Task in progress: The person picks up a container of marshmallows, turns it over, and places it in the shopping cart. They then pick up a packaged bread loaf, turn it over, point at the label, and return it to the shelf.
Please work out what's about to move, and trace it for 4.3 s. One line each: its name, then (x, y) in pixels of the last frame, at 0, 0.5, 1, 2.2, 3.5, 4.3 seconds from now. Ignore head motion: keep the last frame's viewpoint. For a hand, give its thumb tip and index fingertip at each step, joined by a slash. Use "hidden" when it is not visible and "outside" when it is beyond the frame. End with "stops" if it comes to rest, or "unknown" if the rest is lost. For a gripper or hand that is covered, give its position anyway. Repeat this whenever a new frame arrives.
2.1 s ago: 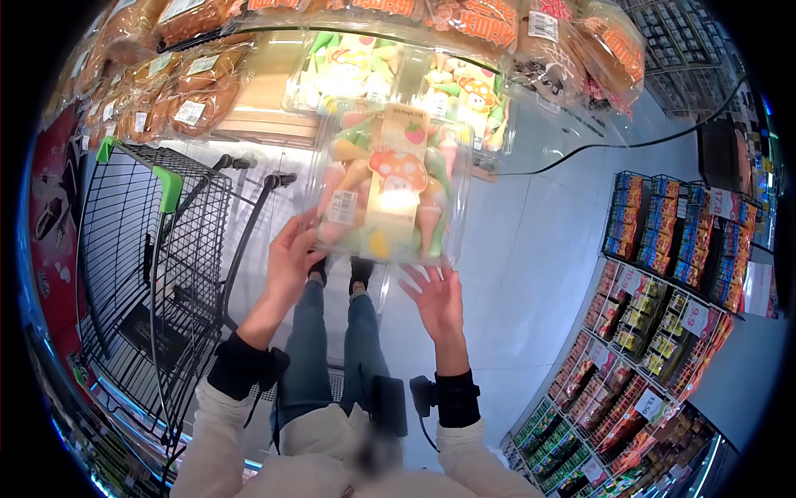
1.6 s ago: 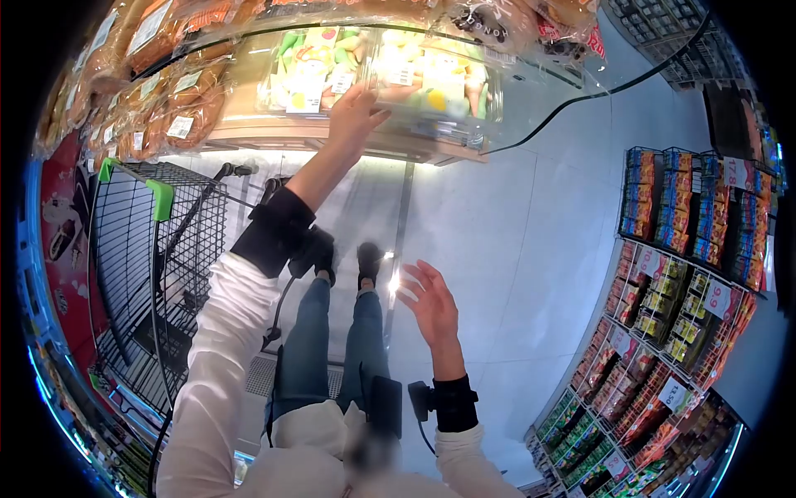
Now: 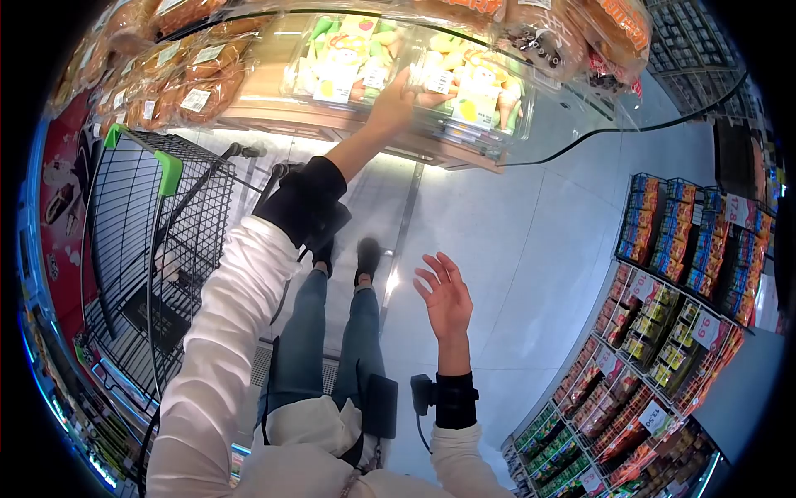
clear container of marshmallows: (469, 85) (471, 86) (501, 69) stops
shopping cart with green corners: (153, 255) (153, 255) (153, 255) (158, 267) (158, 272) (170, 282)
left hand: (410, 93)/(403, 68) (409, 93)/(403, 78) (209, 295)/(199, 273) (144, 332)/(142, 337) (140, 313)/(141, 319) (160, 207)/(165, 204)
right hand: (457, 273)/(440, 254) (453, 275)/(434, 258) (323, 238)/(318, 232) (141, 242)/(139, 224) (125, 218)/(126, 201) (186, 104)/(186, 96)

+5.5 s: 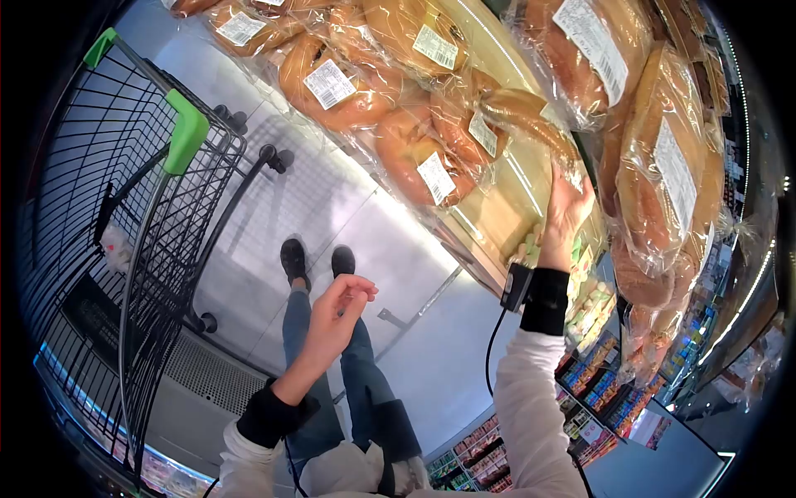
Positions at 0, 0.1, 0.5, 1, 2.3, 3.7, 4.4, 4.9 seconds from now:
wrapped round golden bread: (529, 122) (528, 148) (438, 298) (361, 316) (320, 327) (330, 329) (329, 337) (324, 345)
left hand: (365, 293)/(371, 289) (365, 292)/(371, 288) (334, 298)/(361, 287) (187, 349)/(239, 308) (179, 335)/(221, 302) (188, 347)/(226, 294) (176, 359)/(212, 312) (156, 342)/(208, 318)
right hand: (585, 178)/(580, 157) (582, 218)/(578, 193) (522, 391)/(521, 363) (523, 385)/(464, 346) (479, 376)/(448, 348) (485, 389)/(471, 388) (481, 372)/(474, 376) (496, 410)/(483, 398)

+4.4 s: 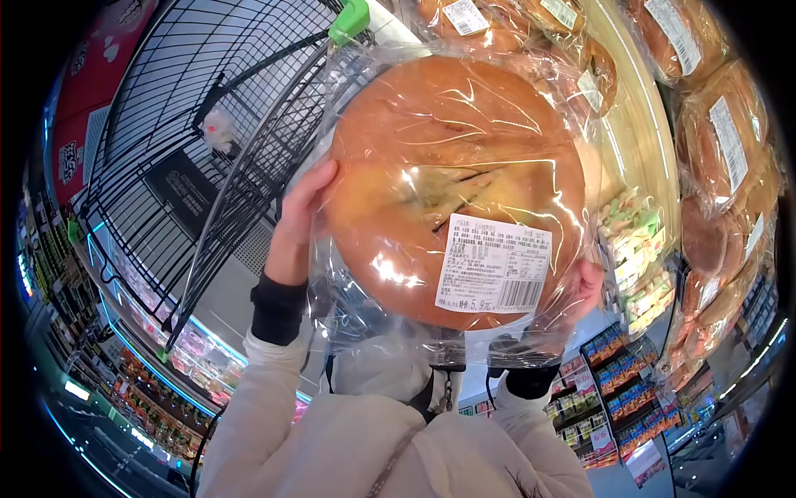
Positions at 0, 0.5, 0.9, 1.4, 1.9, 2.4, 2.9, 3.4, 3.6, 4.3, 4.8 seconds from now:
wrapped round golden bread: (455, 190) (453, 190) (451, 188) (434, 164) (445, 152) (446, 157) (446, 169) (445, 168) (445, 167) (425, 172) (469, 182)
left hand: (321, 161)/(363, 139) (295, 154)/(360, 140) (290, 156)/(352, 142) (306, 208)/(360, 161) (325, 198)/(370, 151) (318, 191)/(371, 149) (318, 194)/(369, 154) (315, 194)/(365, 154) (313, 194)/(364, 156) (303, 215)/(337, 179) (434, 267)/(430, 222)
right hand: (568, 261)/(564, 259) (582, 282)/(573, 268) (580, 269)/(574, 265) (584, 262)/(626, 209) (444, 308)/(458, 251) (450, 314)/(481, 249) (446, 324)/(448, 273) (466, 319)/(478, 268) (466, 318)/(478, 267) (588, 278)/(512, 212) (524, 245)/(501, 213)

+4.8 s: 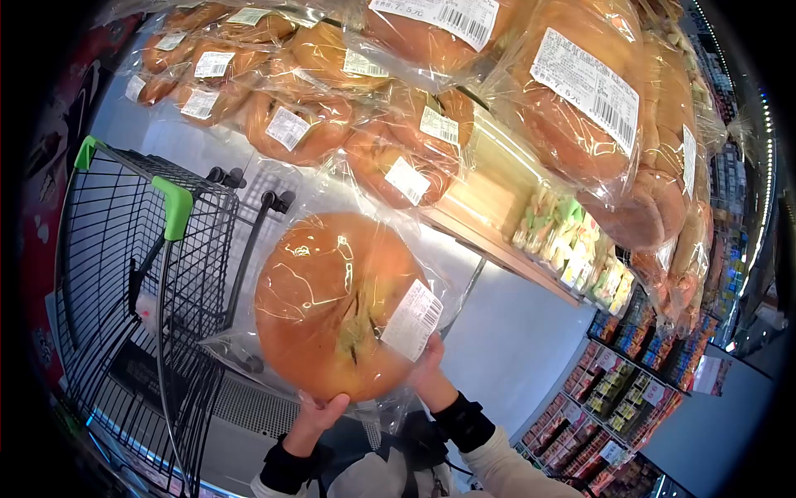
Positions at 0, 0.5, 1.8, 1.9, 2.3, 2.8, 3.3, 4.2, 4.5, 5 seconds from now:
wrapped round golden bread: (343, 306) (509, 160) (490, 110) stops
wrapped round bread with dark slits: (433, 118) (433, 118) (433, 118) (428, 113) (424, 115) (400, 132) (364, 278) (257, 317) (255, 312) (265, 311)
left hand: (346, 401)/(325, 362) (384, 320)/(378, 293) (387, 320)/(386, 303) (385, 321)/(384, 304) (383, 325)/(382, 309) (366, 320)/(369, 306) (295, 265)/(315, 254) (205, 307)/(216, 273) (197, 303)/(208, 270) (200, 297)/(218, 269)
right hand: (433, 331)/(399, 310) (544, 206)/(533, 191) (482, 137)/(472, 148) (478, 130)/(465, 140) (471, 124)/(446, 130) (454, 165)/(445, 159) (446, 334)/(424, 289) (439, 373)/(420, 280) (428, 360)/(423, 282) (457, 354)/(415, 294)

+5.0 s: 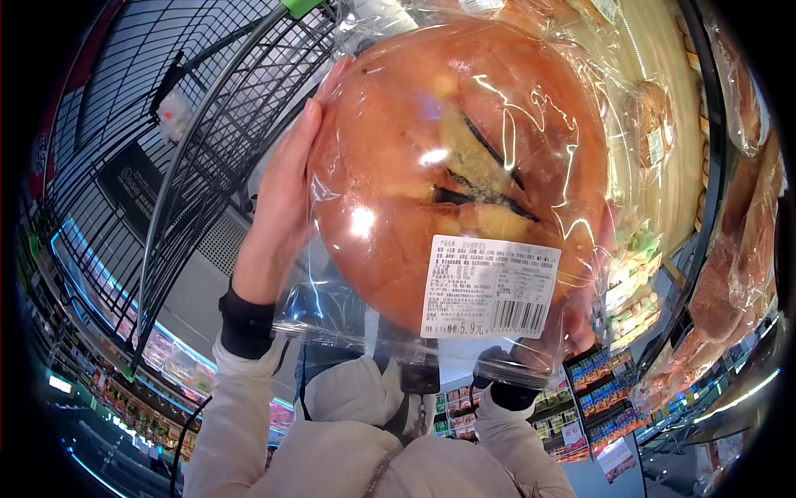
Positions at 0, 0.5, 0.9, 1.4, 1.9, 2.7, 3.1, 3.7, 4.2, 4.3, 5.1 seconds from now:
wrapped round bread with dark slits: (458, 177) (458, 186) (461, 188) (464, 192) (470, 166) (636, 163) (677, 138) (662, 135) stops
wrapped round bread with reddish filling: (579, 102) (579, 102) (579, 102) (579, 102) (579, 102) (579, 102) (579, 102) (579, 102) (587, 100) (592, 101) (526, 197)
right hand: (600, 338)/(562, 245) (596, 368)/(595, 225) (601, 382)/(589, 238) (615, 382)/(585, 237) (634, 294)/(561, 191) (641, 233)/(637, 201) (683, 171)/(682, 161) (579, 170)/(564, 170) (580, 137)/(563, 132) (585, 143)/(577, 130) (546, 281)/(531, 228)

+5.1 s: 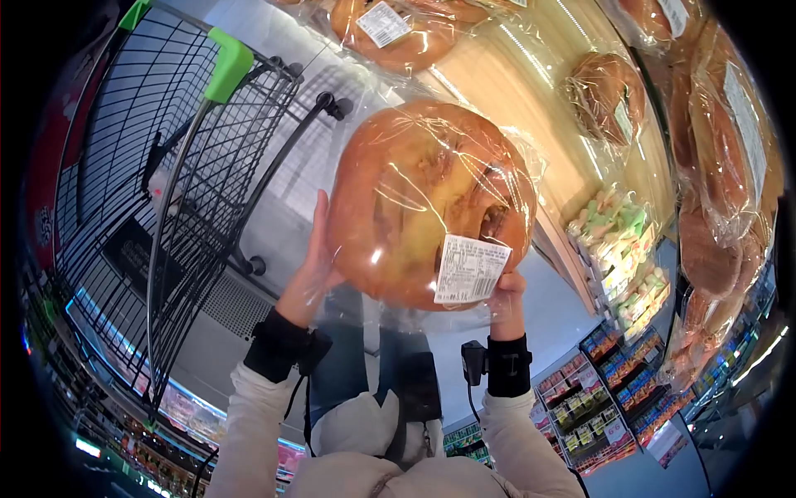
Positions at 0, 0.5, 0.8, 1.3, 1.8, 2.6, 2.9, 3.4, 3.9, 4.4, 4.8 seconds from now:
wrapped round golden bread: (590, 97) (590, 97) (590, 97) (590, 97) (590, 97) (590, 97) (590, 97) (590, 97) (590, 97) (590, 97) (588, 79)
wrapped round bread with reddish filling: (430, 204) (365, 204) (340, 189) (355, 174) (363, 168) (406, 199) (474, 205) (530, 165) (506, 124) (503, 119) (524, 120)
left hand: (327, 202)/(370, 201) (256, 223)/(309, 189) (241, 226)/(291, 184) (234, 234)/(276, 185) (243, 220)/(289, 164) (324, 259)/(354, 214) (432, 251)/(433, 210) (475, 215)/(469, 194) (483, 153)/(458, 146) (476, 147)/(459, 140) (493, 148)/(476, 123)
right hand: (506, 284)/(482, 235) (520, 319)/(486, 245) (534, 309)/(501, 252) (536, 319)/(537, 263) (532, 302)/(523, 254) (498, 260)/(468, 226) (530, 263)/(519, 238) (554, 220)/(550, 202) (590, 210)/(579, 198) (590, 127)/(583, 121) (615, 131)/(607, 117)

